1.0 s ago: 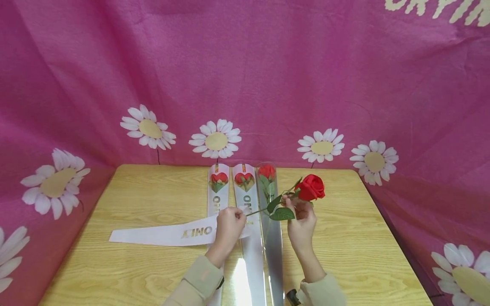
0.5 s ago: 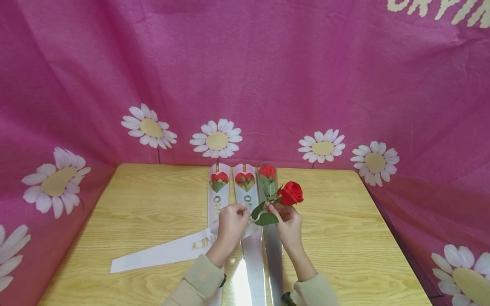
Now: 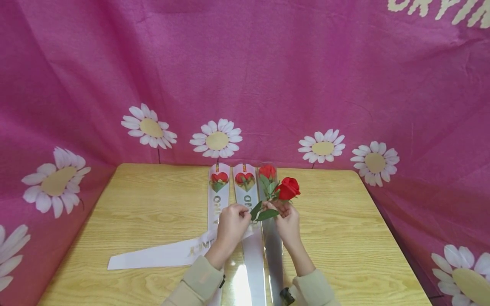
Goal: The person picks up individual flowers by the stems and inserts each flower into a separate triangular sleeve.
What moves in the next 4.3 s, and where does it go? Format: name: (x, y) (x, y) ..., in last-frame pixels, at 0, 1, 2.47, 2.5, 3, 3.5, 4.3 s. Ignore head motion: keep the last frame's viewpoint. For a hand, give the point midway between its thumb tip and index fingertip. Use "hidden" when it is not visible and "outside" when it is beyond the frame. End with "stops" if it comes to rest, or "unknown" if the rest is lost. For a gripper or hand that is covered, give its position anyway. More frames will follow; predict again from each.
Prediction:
red rose with green stem: (286, 190) (277, 192) (266, 219) (266, 220) (263, 222) (262, 213) (261, 195)
white triangular ONLY sleeve: (186, 252) (186, 258) (190, 228) (190, 228) (183, 228) (187, 233) (191, 231)
left hand: (250, 210) (253, 210) (255, 205) (255, 205) (256, 209) (254, 208) (245, 187)
right hand: (271, 201) (263, 205) (257, 219) stops

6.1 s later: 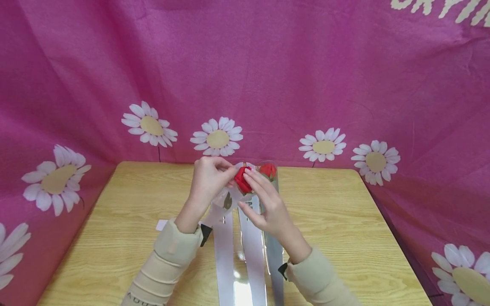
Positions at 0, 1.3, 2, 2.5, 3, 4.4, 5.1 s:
red rose with green stem: (243, 180) (244, 189) (255, 200) (243, 205) (242, 206) (202, 176) (188, 176)
white triangular ONLY sleeve: (217, 212) (186, 215) (201, 212) (193, 215) (205, 216) (185, 217) (182, 219)
left hand: (239, 168) (245, 174) (257, 185) (251, 183) (228, 195) (190, 193) (182, 195)
right hand: (245, 188) (255, 192) (243, 210) (243, 212) (245, 212) (202, 206) (196, 209)

